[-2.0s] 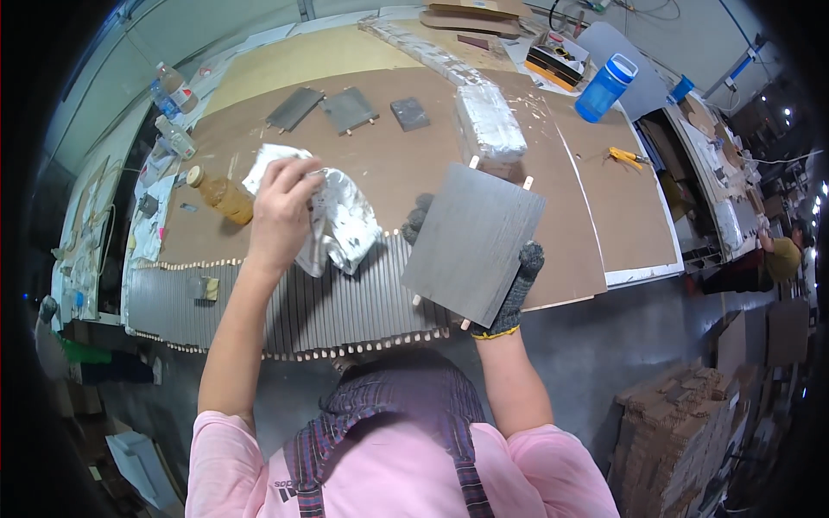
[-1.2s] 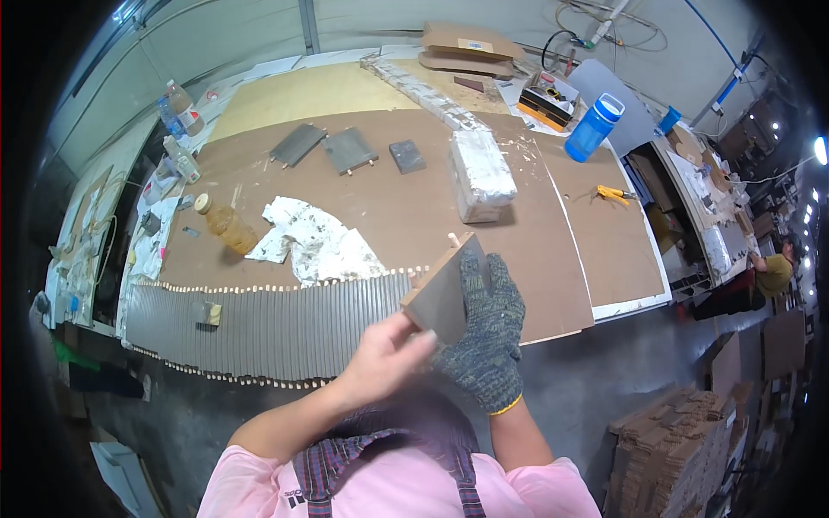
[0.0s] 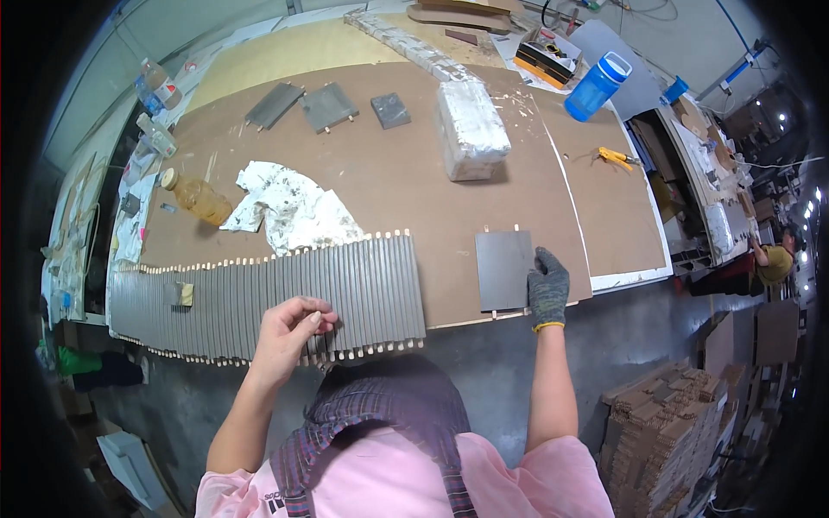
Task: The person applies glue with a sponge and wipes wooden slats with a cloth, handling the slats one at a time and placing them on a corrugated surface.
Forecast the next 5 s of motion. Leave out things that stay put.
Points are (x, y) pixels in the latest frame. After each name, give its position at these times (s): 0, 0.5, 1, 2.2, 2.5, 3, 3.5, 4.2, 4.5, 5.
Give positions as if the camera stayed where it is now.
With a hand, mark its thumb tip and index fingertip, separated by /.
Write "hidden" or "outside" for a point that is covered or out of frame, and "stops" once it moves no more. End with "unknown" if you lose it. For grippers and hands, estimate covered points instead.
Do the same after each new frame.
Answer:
yellow and grey sponge: (184, 295) (184, 295) (184, 295) (184, 295) (184, 295) (184, 295) (185, 294) (210, 277) (222, 297) (241, 321)
grey wooden slat with dowels: (417, 286) (417, 286) (425, 282) (484, 293) (350, 302) (277, 322) (268, 322) (273, 321) (274, 319) (298, 306)
left hand: (319, 313)/(329, 310) (299, 328)/(307, 323) (187, 287)/(194, 280) (382, 334)/(391, 293) (327, 301)/(328, 268) (168, 286)/(168, 278) (178, 311)/(170, 280) (190, 280)/(198, 274) (224, 322)/(203, 289) (253, 343)/(208, 312)
right hand: (532, 271)/(537, 250) (409, 300)/(406, 273) (429, 288)/(427, 269) (513, 319)/(500, 285) (426, 282)/(379, 263) (329, 276)/(295, 255) (307, 292)/(282, 261) (303, 333)/(286, 285) (282, 363)/(277, 293) (290, 366)/(284, 308)

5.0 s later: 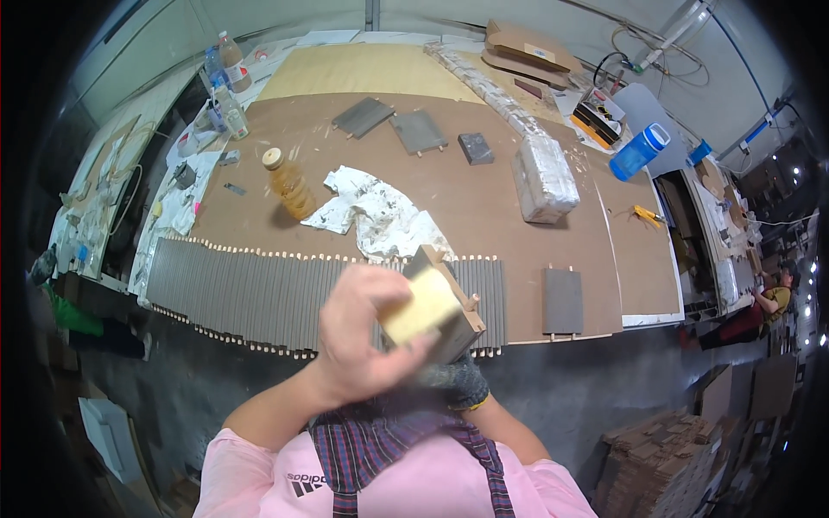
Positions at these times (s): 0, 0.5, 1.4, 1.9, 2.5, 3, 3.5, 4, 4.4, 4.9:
yellow and grey sponge: (421, 308) (373, 238) (426, 330) (368, 286) (353, 287) (436, 322) (454, 341) (485, 329) (448, 279) (445, 298)
grey wooden slat with dowels: (443, 304) (432, 327) (469, 287) (481, 289) (422, 298) (455, 322) (470, 345) (485, 325) (463, 338) (472, 336)
left hand: (425, 330)/(405, 294) (380, 258)/(360, 230) (397, 341)/(414, 322) (361, 304)/(367, 276) (334, 298)/(359, 264) (413, 331)/(436, 293) (436, 354)/(454, 313) (475, 345)/(481, 303) (452, 300)/(438, 261) (437, 316)/(437, 277)
right hand: (410, 360)/(402, 308) (423, 362)/(410, 301) (509, 273)/(471, 244) (537, 291)/(494, 246) (447, 301)/(447, 267) (463, 309)/(440, 292) (449, 359)/(445, 318) (466, 337)/(447, 308) (481, 325)/(444, 299) (540, 316)/(470, 288)

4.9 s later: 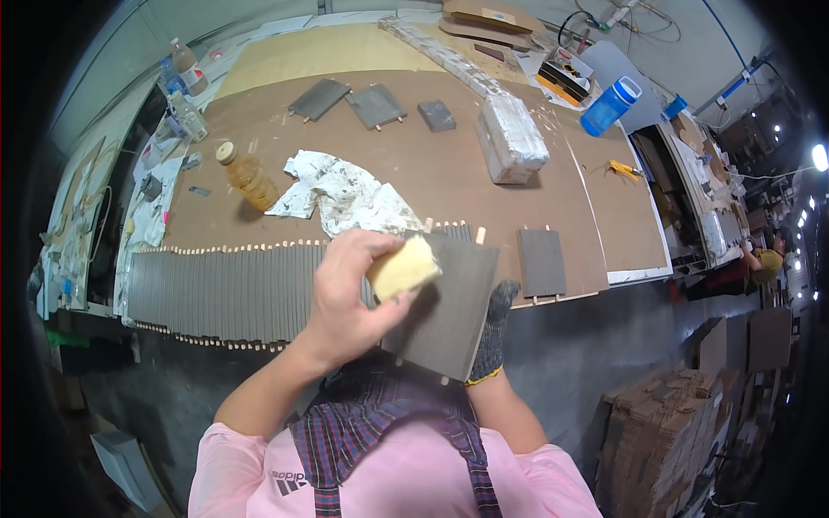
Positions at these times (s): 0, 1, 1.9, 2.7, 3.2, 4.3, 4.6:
stained white cloth: (343, 194) (343, 194) (343, 194) (343, 194) (343, 194) (360, 210) (464, 208)
yellow and grey sponge: (404, 269) (448, 359) (430, 334) (340, 300) (259, 275) (282, 303) (282, 303)
grey wooden slat with dowels: (443, 307) (441, 280) (462, 281) (473, 300) (469, 306) (491, 293) (498, 285)
left hand: (399, 290)/(392, 248) (425, 371)/(445, 335) (403, 337)/(425, 314) (325, 315)/(339, 276) (256, 274)/(263, 269) (337, 203)/(334, 195) (434, 284)/(447, 275)
right hand: (514, 279)/(436, 256) (465, 256)/(430, 241) (531, 256)/(463, 225) (539, 267)/(452, 236) (512, 267)/(442, 253) (553, 268)/(475, 240) (533, 252)/(483, 220)

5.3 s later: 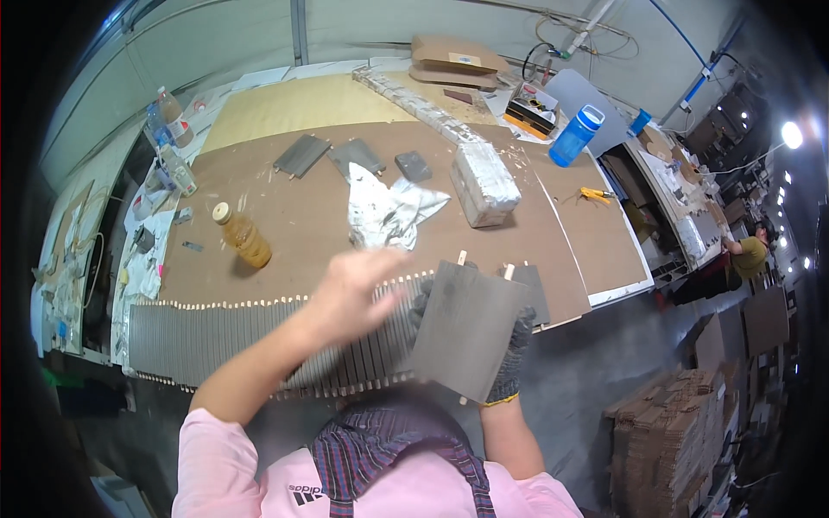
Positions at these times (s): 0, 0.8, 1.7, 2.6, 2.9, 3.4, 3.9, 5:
yellow and grey sponge: (286, 355) (286, 355) (286, 355) (286, 355) (286, 355) (290, 351) (283, 351) (321, 332)
grey wooden slat with dowels: (468, 332) (397, 368) (515, 319) (533, 293) stops
left hand: (402, 288)/(411, 253) (366, 389)/(379, 356) (470, 346)/(469, 337) (469, 362)/(470, 356) (377, 354)/(380, 349) (278, 362)/(281, 356) (266, 359)/(267, 351) (306, 343)/(321, 317)
right hand: (505, 300)/(461, 282) (436, 362)/(433, 350) (538, 319)/(537, 309) (487, 325)/(482, 310) (440, 327)/(443, 295) (437, 322)/(447, 295) (445, 321)/(451, 297) (547, 327)/(559, 318)

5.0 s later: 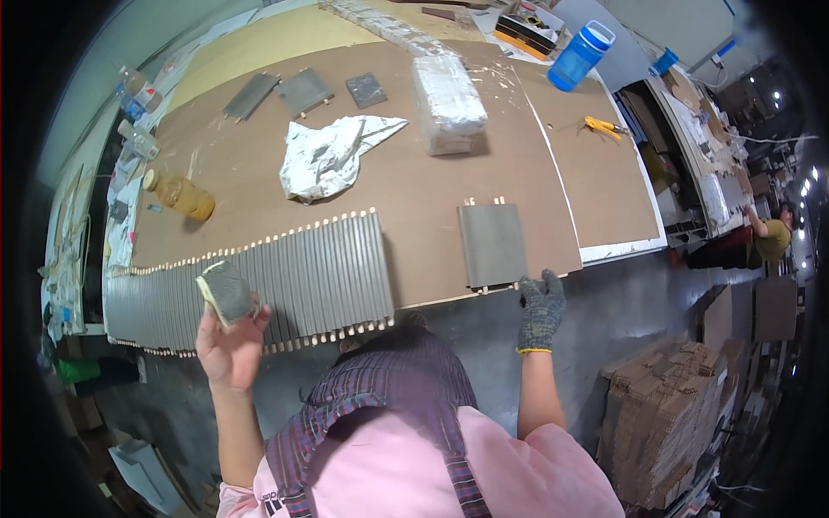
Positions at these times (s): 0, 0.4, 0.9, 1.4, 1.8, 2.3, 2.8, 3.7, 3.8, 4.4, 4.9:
yellow and grey sponge: (225, 293) (309, 266) (412, 269) (306, 273) (323, 290) (344, 284) (330, 283) (335, 317) (319, 276) (321, 329) (330, 321)
grey wooden slat with dowels: (385, 265) (385, 265) (385, 265) (385, 265) (377, 260) (380, 257) (435, 258) (402, 263) (397, 267) (409, 257) (420, 247)
left hand: (205, 307)/(224, 277) (282, 268)/(322, 247) (399, 261)/(417, 258) (283, 282)/(317, 254) (295, 300)/(327, 270) (322, 293)/(349, 267) (308, 292)/(336, 264) (323, 324)/(323, 282) (311, 300)/(302, 254) (319, 343)/(321, 305) (318, 343)/(319, 301)
right hand: (523, 282)/(541, 273) (512, 316)/(521, 310) (521, 299)/(523, 295) (390, 282)/(399, 244) (361, 280)/(378, 240) (373, 274)/(375, 246) (459, 276)/(442, 238) (430, 306)/(409, 244) (428, 309)/(411, 248) (437, 302)/(425, 243) (445, 290)/(438, 232)

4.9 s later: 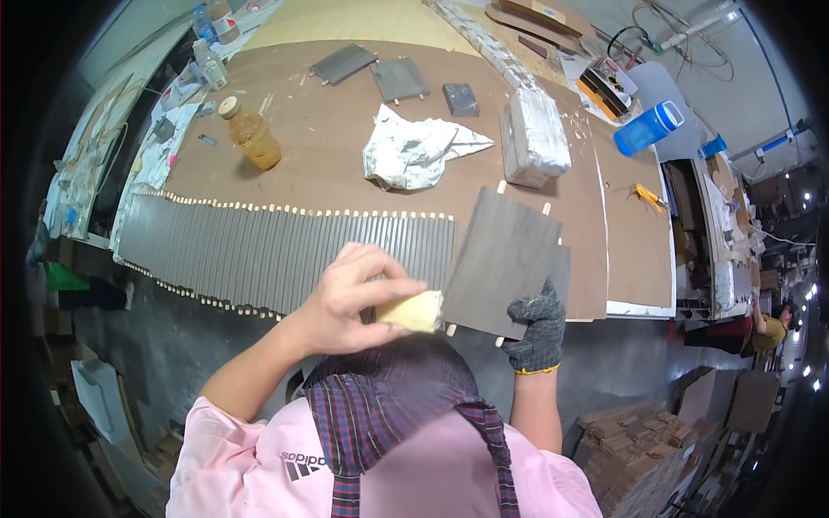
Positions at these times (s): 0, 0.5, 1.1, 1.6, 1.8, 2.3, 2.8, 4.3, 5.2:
yellow and grey sponge: (412, 311) (390, 185) (457, 240) (503, 249) (524, 287) (477, 211) (509, 317) (411, 273) (488, 292)
grey wooden slat with dowels: (501, 264) (476, 288) (494, 289) (511, 286) (513, 264) (502, 289) (523, 250) (532, 287) (495, 272)
left hand: (394, 329)/(413, 290) (389, 210)/(384, 163) (437, 252)/(453, 221) (503, 275)/(492, 231) (514, 304)/(516, 259) (482, 226)/(468, 194) (484, 330)/(515, 296) (404, 297)/(413, 254) (482, 322)/(479, 275)
right hand: (517, 309)/(515, 255) (498, 323)/(490, 278) (498, 298)/(476, 259) (506, 282)/(477, 247) (510, 284)/(479, 250) (521, 284)/(482, 255) (555, 244)/(515, 212) (554, 275)/(527, 251) (461, 308)/(477, 278)

